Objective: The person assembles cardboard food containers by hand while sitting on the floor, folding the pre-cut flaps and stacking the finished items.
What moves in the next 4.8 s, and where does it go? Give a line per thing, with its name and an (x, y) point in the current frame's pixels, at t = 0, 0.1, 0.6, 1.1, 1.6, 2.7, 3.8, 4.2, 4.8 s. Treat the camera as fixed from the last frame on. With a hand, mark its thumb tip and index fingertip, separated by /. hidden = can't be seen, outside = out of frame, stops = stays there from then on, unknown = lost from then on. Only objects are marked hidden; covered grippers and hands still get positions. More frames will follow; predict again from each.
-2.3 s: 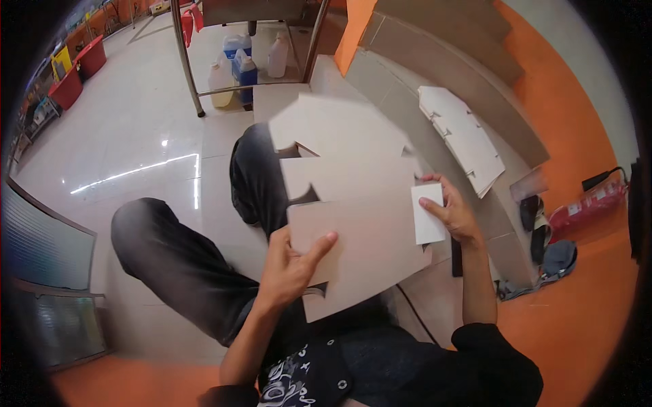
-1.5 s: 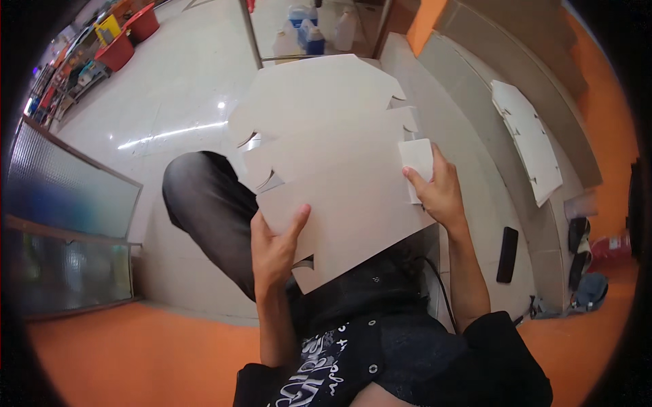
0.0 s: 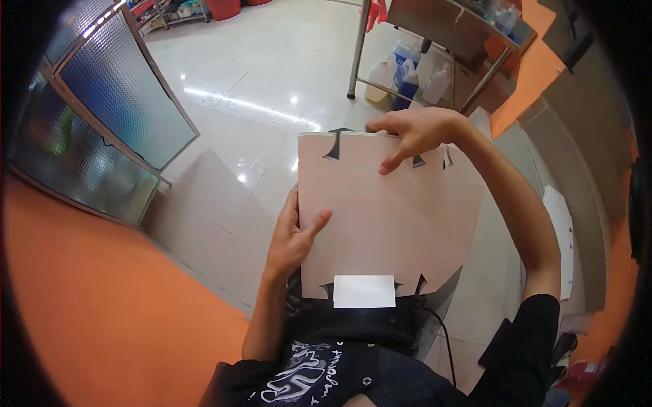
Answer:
stack of die-cut cardboard box blanks: (382, 216) (384, 213) (384, 213) (383, 215) (384, 227) (378, 242) (383, 232) (391, 230) (391, 233)
left hand: (330, 208)/(317, 185) (331, 207)/(323, 186) (324, 194)/(321, 189) (321, 193)/(320, 192) (322, 196)/(321, 195) (327, 197)/(326, 191) (318, 193)/(319, 191) (323, 193)/(321, 186) (330, 200)/(318, 185)
right hand: (387, 172)/(384, 156) (383, 173)/(373, 156) (376, 174)/(364, 159) (372, 175)/(363, 157) (381, 181)/(374, 161) (376, 195)/(374, 175) (418, 135)/(412, 108) (426, 184)/(417, 159) (425, 183)/(423, 163)

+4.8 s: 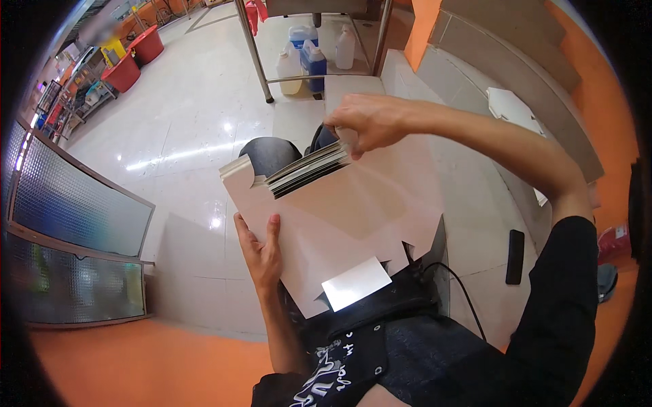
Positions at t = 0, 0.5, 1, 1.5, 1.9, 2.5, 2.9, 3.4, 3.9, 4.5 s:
stack of die-cut cardboard box blanks: (346, 214) (341, 216) (337, 215) (328, 188) (337, 178) (334, 181) (331, 179) (331, 175) stops
left hand: (274, 213)/(259, 205) (273, 213)/(257, 203) (272, 208)/(257, 198) (257, 181)/(248, 176) (261, 172)/(254, 171) (261, 173)/(256, 172) (253, 170)/(247, 171) (257, 173)/(251, 171) (273, 174)/(254, 169) (281, 174)/(258, 169)
right hand: (356, 151)/(344, 133) (360, 164)/(357, 159) (346, 203)/(348, 154) (410, 250)/(391, 234) (405, 229)/(394, 215) (401, 215)/(393, 205) (397, 218)/(398, 206) (390, 220)/(388, 200) (398, 216)/(388, 203) (404, 203)/(397, 197)

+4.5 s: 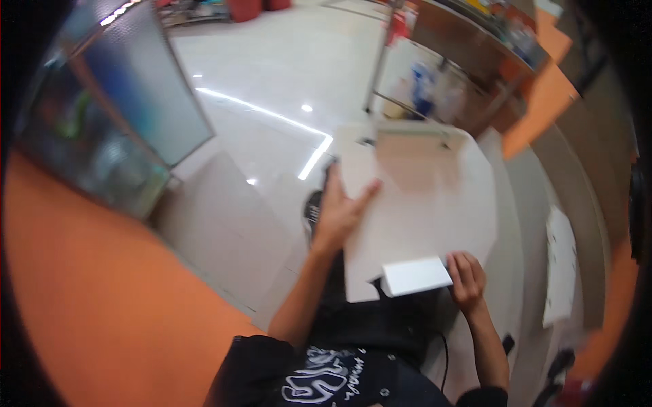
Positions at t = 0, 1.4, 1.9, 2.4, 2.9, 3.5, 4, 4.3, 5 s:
stack of die-cut cardboard box blanks: (418, 209) (420, 196) (426, 190) (387, 184) (380, 209) (383, 208) (381, 215) (382, 219) (379, 226)
left hand: (379, 183)/(357, 165) (374, 198)/(357, 171) (393, 166)/(384, 134) (397, 121)/(410, 107) (390, 148)/(390, 121) (374, 146)/(372, 126) (377, 144)/(379, 123) (365, 143)/(362, 137) (366, 152)/(366, 137)
right hand: (453, 265)/(452, 257) (451, 256)/(444, 244) (476, 152)/(473, 122) (477, 191)/(463, 168) (411, 143)/(408, 129) (407, 147)/(389, 127) (410, 146)/(399, 130) (408, 147)/(398, 135) (409, 154)/(398, 135)

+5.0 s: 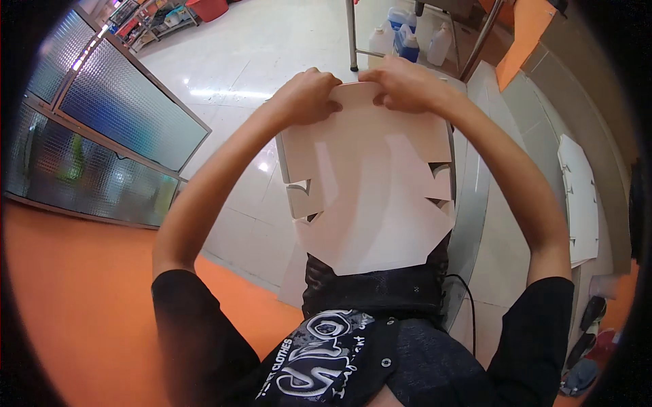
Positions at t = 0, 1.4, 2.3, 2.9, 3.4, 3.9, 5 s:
stack of die-cut cardboard box blanks: (369, 178) (367, 167) (371, 173) (372, 189) (377, 192) (379, 183) (366, 178)
left hand: (337, 108)/(335, 94) (303, 133)/(304, 134) (331, 106)/(332, 95) (332, 118)/(338, 104) (334, 115)/(335, 106) (338, 111)/(331, 105) (330, 115)/(304, 84)
right hand: (382, 100)/(368, 84) (361, 106)/(346, 98) (377, 104)/(356, 88) (373, 112)/(367, 105) (390, 108)/(377, 86) (438, 113)/(447, 102) (403, 112)/(390, 86)

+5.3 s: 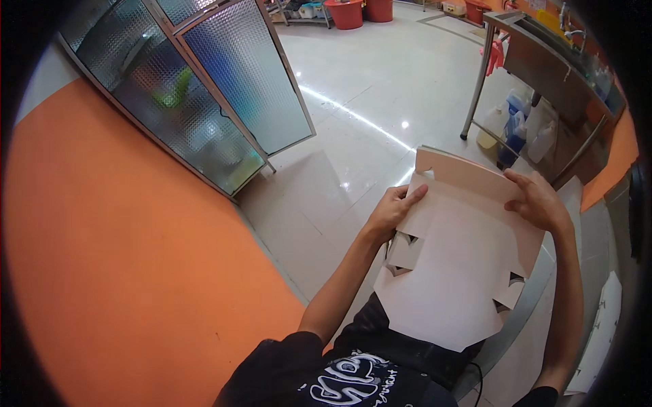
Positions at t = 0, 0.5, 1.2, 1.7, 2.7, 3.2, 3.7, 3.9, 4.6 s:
stack of die-cut cardboard box blanks: (456, 254) (459, 255) (454, 264) (454, 272) (463, 251) (463, 254) stops
left hand: (425, 187)/(429, 196) (429, 185)/(420, 172) (453, 191)/(462, 188) (459, 208)/(471, 184) (439, 175)/(430, 161) (453, 168)/(456, 139) (516, 206)/(506, 185) (514, 207)/(510, 183) (514, 204)/(516, 181)
right hand: (510, 207)/(508, 179) (513, 207)/(513, 192) (508, 217)/(505, 204) (504, 225)/(504, 199) (528, 208)/(531, 190) (530, 202)/(537, 196) (529, 207)/(534, 199) (528, 207)/(531, 198) (533, 200)/(539, 192)

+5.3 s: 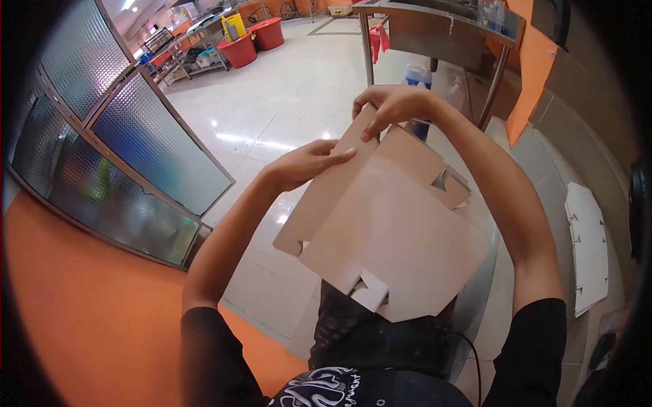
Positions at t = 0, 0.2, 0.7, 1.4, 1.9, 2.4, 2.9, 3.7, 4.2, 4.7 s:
stack of die-cut cardboard box blanks: (382, 219) (384, 230) (383, 242) (400, 242) (397, 229) (402, 231) (371, 176) (394, 132) (398, 162) (388, 192)
left hand: (355, 151)/(355, 152) (332, 179)/(335, 176) (329, 193)/(331, 192) (331, 203)/(337, 202) (339, 198)/(343, 197) (341, 198)/(342, 192) (262, 178)/(252, 164) (325, 140)/(317, 139) (333, 170)/(337, 167) (349, 188)/(352, 192)
right hand: (365, 138)/(360, 123) (342, 161)/(334, 145) (338, 173)/(333, 161) (335, 182)/(327, 171) (328, 321)/(326, 291) (493, 231)/(502, 222) (525, 160)/(544, 138) (507, 158)/(512, 137) (499, 141)/(499, 126) (357, 278)/(347, 256)

